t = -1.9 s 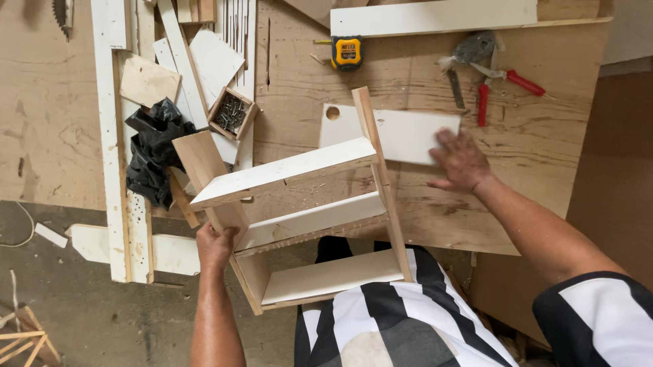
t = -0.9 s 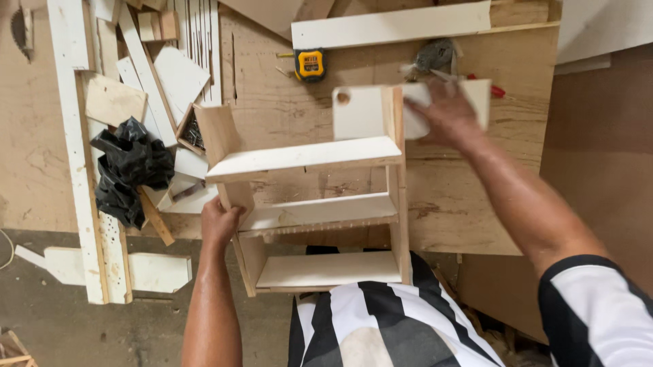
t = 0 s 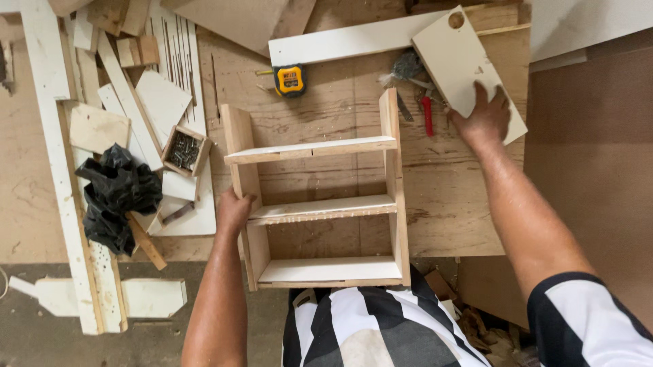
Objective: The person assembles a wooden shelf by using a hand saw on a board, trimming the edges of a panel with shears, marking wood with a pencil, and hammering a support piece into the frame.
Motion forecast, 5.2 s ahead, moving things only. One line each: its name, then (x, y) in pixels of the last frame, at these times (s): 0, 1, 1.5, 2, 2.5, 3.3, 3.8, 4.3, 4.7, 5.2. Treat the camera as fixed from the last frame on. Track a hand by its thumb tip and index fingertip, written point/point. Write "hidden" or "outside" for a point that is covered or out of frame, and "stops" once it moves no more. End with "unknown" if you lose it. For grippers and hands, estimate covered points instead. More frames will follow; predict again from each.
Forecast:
wooden shelf frame: (320, 202) (327, 197) (325, 198) (336, 198) (337, 199) (332, 204) (328, 205) (344, 206) (327, 204) (340, 198)
wooden-handled hammer: hidden outside (507, 11) (446, 170) (423, 189) (399, 187) (377, 164) (443, 144) (441, 159) (439, 177)
white laminated shelf panel: (311, 149) (325, 147) (325, 146) (336, 144) (339, 142) (324, 147) (328, 148) (342, 150) (323, 147) (320, 145)
left hand: (253, 197)/(247, 186) (264, 166)/(265, 128) (277, 163)/(281, 147) (282, 158)/(273, 146) (285, 157)/(273, 151) (275, 169)/(269, 139) (307, 160)/(291, 134) (352, 156)/(340, 151) (287, 156)/(260, 120) (261, 176)/(249, 173)
right hand: (445, 115)/(478, 85) (438, 14)/outside (447, 1)/outside (439, 149)/(450, 138) (414, 172)/(429, 159) (394, 183)/(409, 169) (378, 165)/(386, 139) (442, 164)/(443, 133) (367, 158)/(381, 128) (330, 146)/(331, 142)

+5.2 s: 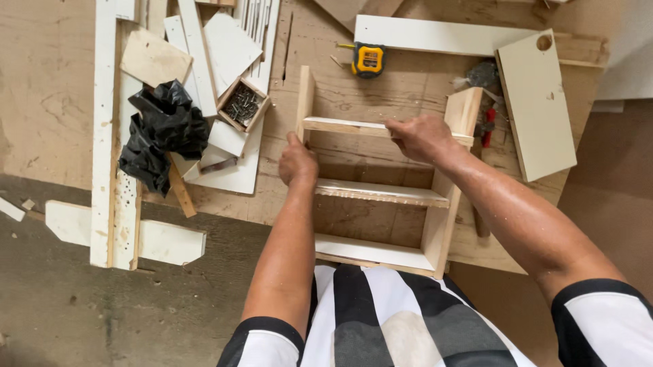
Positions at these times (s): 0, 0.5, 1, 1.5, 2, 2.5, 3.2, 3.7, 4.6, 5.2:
wooden shelf frame: (377, 188) (375, 187) (384, 229) stops
white laminated shelf panel: (382, 129) (381, 105) (333, 161) (256, 258) (198, 309) (191, 297) (185, 342) (173, 343) (175, 363) (189, 359)
small dark sanding stick: (218, 165) (218, 165) (218, 165) (218, 165) (218, 165) (218, 165) (252, 196) (254, 192) (161, 244) (115, 307)
left hand: (307, 148)/(295, 141) (307, 139)/(290, 131) (333, 199)/(330, 186) (246, 339)/(243, 325) (168, 336)/(183, 332) (162, 365)/(111, 363) (149, 356)/(167, 339) (152, 358)/(165, 345) (160, 350)/(156, 332) (120, 344)/(108, 329)
right hand: (392, 132)/(392, 129) (426, 129)/(426, 104) (375, 189)/(362, 157) (299, 247)/(287, 219) (233, 292)/(227, 262) (223, 271)/(219, 268) (253, 218)/(250, 202) (245, 220)/(244, 207) (132, 275)/(136, 270) (111, 329)/(81, 322)

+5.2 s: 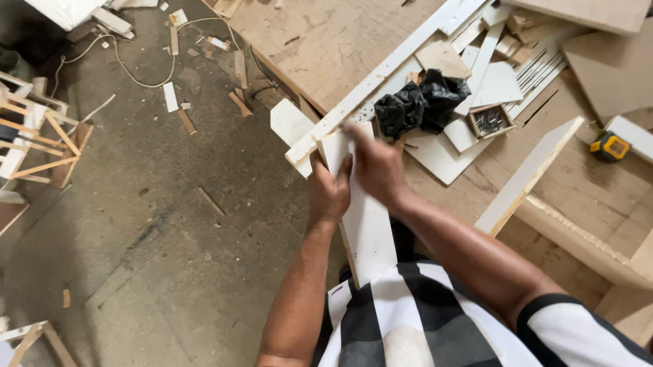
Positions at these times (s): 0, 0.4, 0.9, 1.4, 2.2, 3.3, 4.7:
white laminated shelf panel: (362, 214) (362, 213) (352, 200) (350, 197) (361, 184) (491, 268) (553, 286)
small dark sanding stick: (353, 136) (345, 129) (345, 118) (360, 124) (409, 129) stops
left hand: (346, 158)/(328, 146) (336, 154)/(319, 143) (342, 159)/(326, 149) (349, 163)/(333, 152) (367, 165)/(355, 149) (528, 247)/(526, 225) (569, 267)/(553, 257)
right hand: (354, 142)/(347, 121) (345, 139)/(343, 119) (348, 135)/(336, 122) (361, 141)/(355, 125) (407, 136)/(406, 127) (555, 246)/(546, 240) (640, 282)/outside

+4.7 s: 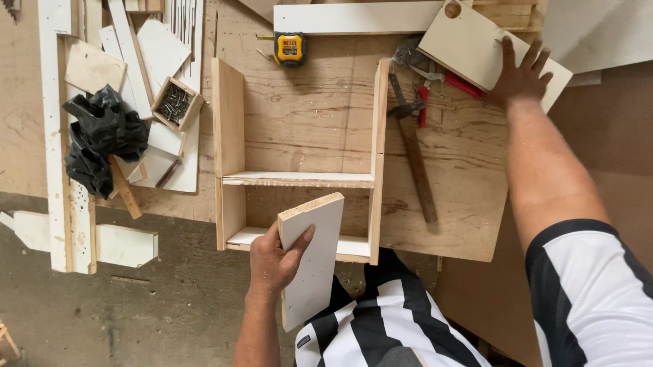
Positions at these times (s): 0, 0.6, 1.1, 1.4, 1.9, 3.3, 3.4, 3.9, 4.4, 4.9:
white board with round hole: (492, 59) (451, 31) (451, 31) (451, 31) (451, 31) hidden hidden hidden hidden hidden
white laminated shelf panel: (310, 260) (313, 252) (297, 261) (281, 281) (268, 300) outside outside outside outside outside
red-handled shears: (437, 84) (437, 84) (421, 96) (433, 99) (461, 125) outside outside outside outside outside
left hand: (311, 230)/(304, 224) (314, 221)/(305, 214) (298, 236)/(284, 236) (278, 252)/(269, 252) (238, 279)/(241, 263) outside outside outside outside outside
right hand: (481, 99)/(510, 36) (426, 84)/(465, 54) (412, 104)/(455, 85) (420, 114)/(463, 87) (464, 119)/(461, 127) outside outside outside outside outside

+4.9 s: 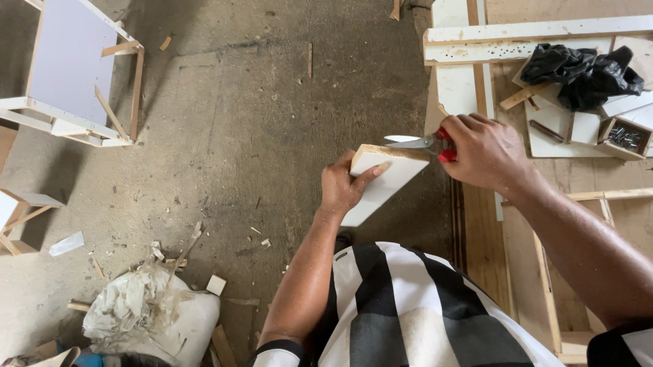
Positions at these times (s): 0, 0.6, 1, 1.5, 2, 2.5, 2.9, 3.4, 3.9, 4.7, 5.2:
white laminated shelf panel: (384, 183) (374, 177) (371, 184) (373, 200) (381, 201) (365, 201) (363, 184) (379, 192) (373, 152) (375, 172) (376, 179)
red-handled shears: (431, 144) (420, 147) (430, 145) (409, 133) (396, 120) (407, 125) (438, 110) (412, 148) (415, 130) (439, 155) (440, 168)
left hand: (381, 168)/(367, 163) (374, 159)/(358, 156) (372, 161)/(363, 157) (387, 142)/(390, 152) (394, 142)/(402, 146) (388, 139)/(399, 134) (359, 117)/(374, 139) (395, 153)/(404, 146) (374, 148)/(361, 130) (379, 171)/(369, 162) (380, 185)/(370, 173)
right hand: (442, 155)/(447, 132) (431, 156)/(438, 133) (443, 148)/(445, 129) (411, 133)/(416, 141) (402, 116)/(402, 133) (428, 128)/(406, 130) (421, 139)/(413, 100) (399, 177)/(396, 154) (392, 149)/(402, 131) (452, 174)/(445, 136) (459, 184)/(446, 161)

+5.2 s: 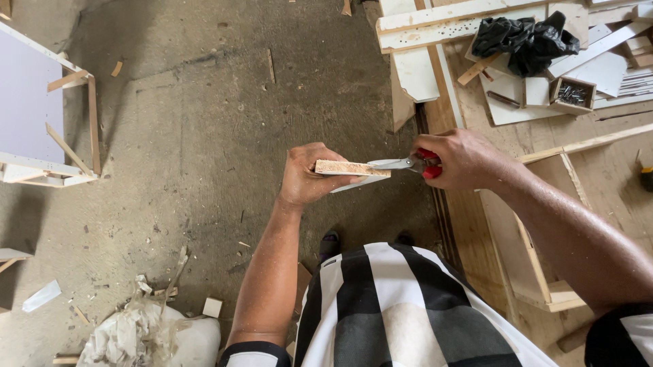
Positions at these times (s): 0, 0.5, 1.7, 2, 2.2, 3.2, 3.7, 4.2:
left hand: (357, 180)/(347, 168) (354, 176)/(344, 166) (359, 182)/(349, 173) (362, 181)/(350, 171) (361, 180)/(350, 170) (363, 173)/(348, 167) stops
right hand: (430, 178)/(419, 156) (433, 179)/(422, 152) (429, 183)/(425, 162) (423, 178)/(421, 163) (429, 182)/(420, 157) (428, 171)/(430, 153) (423, 181)/(430, 163) (418, 177)/(430, 166)

